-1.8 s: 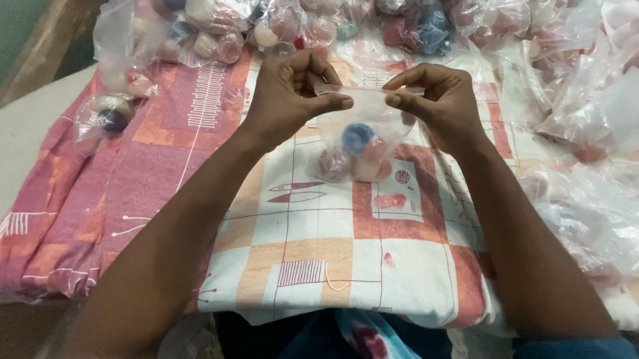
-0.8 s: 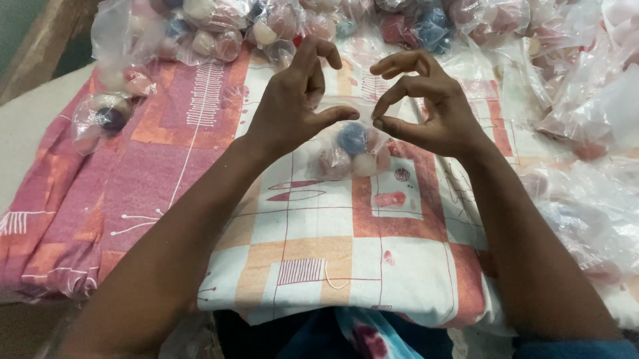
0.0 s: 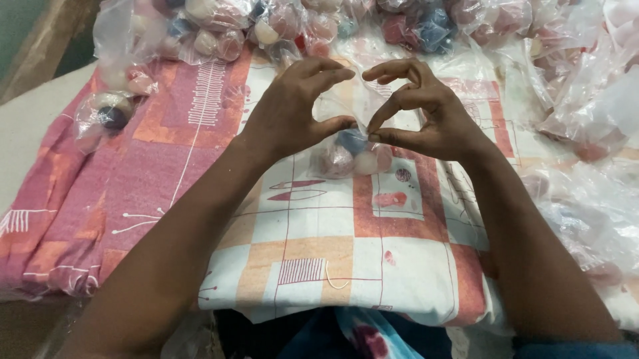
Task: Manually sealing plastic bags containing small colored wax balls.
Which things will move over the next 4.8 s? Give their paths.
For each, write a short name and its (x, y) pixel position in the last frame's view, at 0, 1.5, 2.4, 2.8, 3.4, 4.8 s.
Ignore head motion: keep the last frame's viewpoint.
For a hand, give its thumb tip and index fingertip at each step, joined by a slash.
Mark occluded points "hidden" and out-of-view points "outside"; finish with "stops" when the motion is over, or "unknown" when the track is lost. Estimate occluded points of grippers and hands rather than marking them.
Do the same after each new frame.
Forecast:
clear zip bag with blue, pink and cream wax balls: (353, 142) (365, 104) (363, 105) (359, 106) (358, 107) (355, 117)
left hand: (351, 124)/(351, 77) (331, 66)/(322, 39) (329, 66)/(320, 41) (330, 67)/(321, 42) (332, 70)/(325, 68) (347, 87)/(340, 84)
right hand: (371, 143)/(376, 129) (440, 74)/(440, 56) (433, 69)/(438, 70) (426, 74)/(431, 69) (416, 76)/(419, 73) (389, 92)/(394, 88)

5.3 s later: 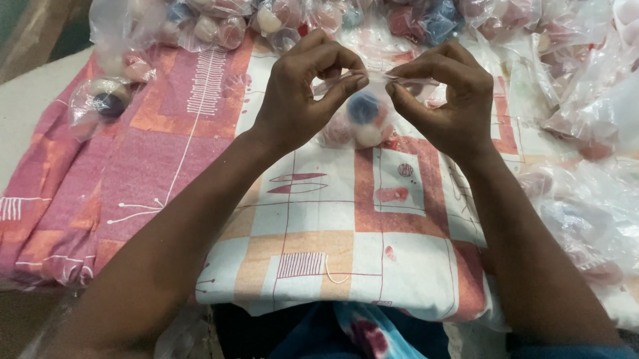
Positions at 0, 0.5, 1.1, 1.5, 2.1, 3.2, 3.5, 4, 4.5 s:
clear zip bag with blue, pink and cream wax balls: (361, 111) (365, 116) (363, 109) (360, 110) (362, 113) (363, 119) (362, 103) (365, 78) (361, 107)
left hand: (365, 81)/(357, 74) (378, 94)/(371, 80) (362, 77)/(355, 66) (359, 75)/(354, 65) (366, 83)/(360, 72) (370, 90)/(361, 83) (343, 60)/(341, 49) (325, 33)/(332, 24) (325, 57)/(325, 45)
right hand: (394, 88)/(400, 76) (389, 92)/(399, 83) (405, 79)/(409, 76) (407, 79)/(410, 74) (401, 86)/(405, 85) (388, 89)/(394, 85) (411, 66)/(416, 64) (449, 48)/(450, 46) (416, 69)/(413, 55)

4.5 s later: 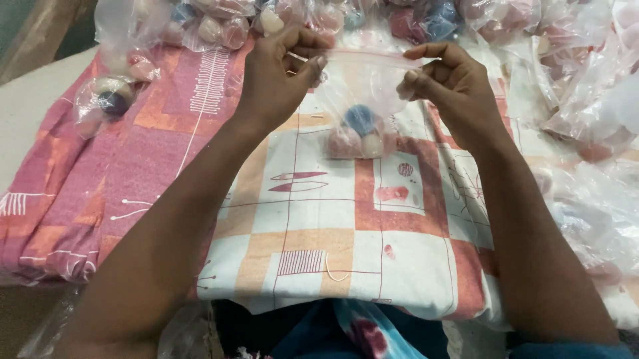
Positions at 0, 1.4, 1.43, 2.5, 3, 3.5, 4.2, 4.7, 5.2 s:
clear zip bag with blue, pink and cream wax balls: (361, 108) (366, 102) (366, 102) (355, 123) (227, 229) hidden hidden hidden hidden
clear zip bag with navy, pink and cream wax balls: (279, 15) (279, 15) (279, 15) (279, 15) (279, 15) (279, 15) (279, 15) outside (409, 60)
left hand: (326, 59)/(326, 46) (348, 72)/(341, 59) (349, 71)/(342, 59) (339, 103)/(340, 90) (217, 202)/(194, 191) outside (216, 158)/(217, 143) (308, 25)/outside (390, 66)/(385, 29)
right hand: (417, 71)/(414, 57) (418, 69)/(421, 52) (419, 69)/(421, 54) (403, 87)/(398, 85) (290, 189)/(267, 149) outside (235, 186)/(228, 178) (360, 116)/(363, 107) (408, 128)/(406, 111)

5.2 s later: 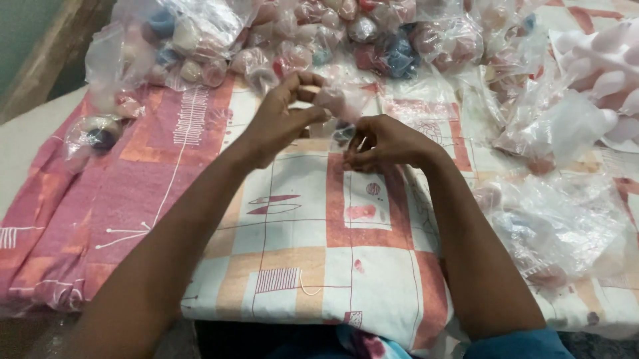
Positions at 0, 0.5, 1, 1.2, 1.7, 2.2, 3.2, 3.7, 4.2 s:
clear zip bag with navy, pink and cream wax balls: (339, 108) (339, 113) (347, 105) (344, 119) (339, 127) (344, 130) (347, 113) (333, 123) (339, 145)
left hand: (324, 113)/(319, 79) (322, 122)/(330, 111) (326, 126)/(309, 92) (335, 126)/(329, 114) (330, 124)/(337, 125) (332, 127)/(337, 126) (322, 121)/(308, 99) (338, 142)/(336, 127) (334, 140)/(343, 138)
right hand: (349, 166)/(350, 148) (367, 120)/(365, 107) (379, 104)/(377, 93) (355, 127)/(354, 113) (345, 137)/(346, 126) (346, 129)/(349, 135) (362, 119)/(362, 110) (362, 106)/(361, 95) (370, 109)/(367, 109)

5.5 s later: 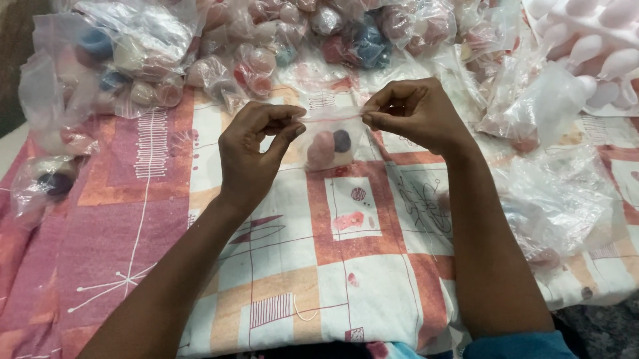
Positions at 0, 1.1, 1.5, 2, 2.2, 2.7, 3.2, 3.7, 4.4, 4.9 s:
clear zip bag with navy, pink and cream wax balls: (330, 140) (332, 142) (330, 144) (329, 144) (329, 144) (327, 145) (324, 151) stops
left hand: (302, 128)/(300, 114) (304, 127)/(300, 121) (312, 132)/(310, 126) (315, 134)/(313, 126) (315, 134)/(312, 127) (315, 135)/(310, 128) (312, 134)/(304, 131) (304, 126)/(302, 118) (311, 130)/(303, 122) (306, 124)/(299, 119)
right hand: (369, 119)/(369, 111) (361, 118)/(365, 114) (352, 122)/(357, 117) (348, 122)/(349, 118) (344, 125)/(347, 120) (338, 127)/(342, 121) (324, 134)/(328, 126) (322, 131)/(326, 122) (325, 129)/(327, 121) (329, 129)/(330, 121)

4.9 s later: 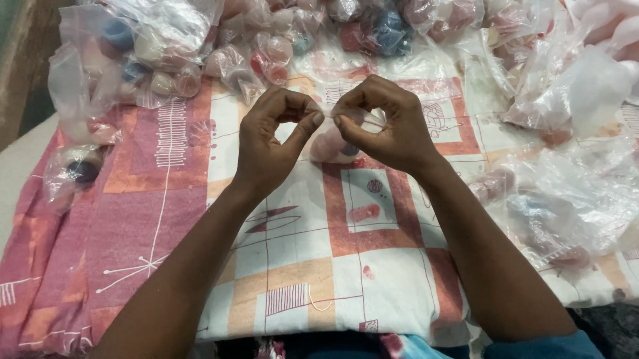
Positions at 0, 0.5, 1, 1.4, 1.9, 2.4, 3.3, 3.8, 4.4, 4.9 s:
clear zip bag with navy, pink and cream wax balls: (332, 142) (326, 138) (317, 128) (313, 131) (198, 181) (186, 196) stops
clear zip bag with red and pink wax balls: (272, 59) (272, 59) (272, 59) (272, 59) (272, 59) (272, 59) (293, 54) (328, 130) (340, 134) (364, 126)
left hand: (320, 116)/(313, 112) (321, 119)/(311, 114) (305, 106)/(301, 104) (298, 103)/(299, 107) (229, 96)/(227, 106) (338, 182)/(337, 159) (298, 82)/(295, 47) (302, 115)/(311, 91) (327, 130)/(326, 106) (329, 132)/(336, 122)
right hand: (343, 122)/(345, 114) (345, 120)/(346, 114) (344, 110)/(353, 106) (340, 120)/(344, 107) (362, 123)/(341, 112) (364, 183)/(358, 163) (365, 180)/(372, 167) (362, 161)/(355, 148) (372, 100)/(367, 100) (393, 78)/(389, 76)

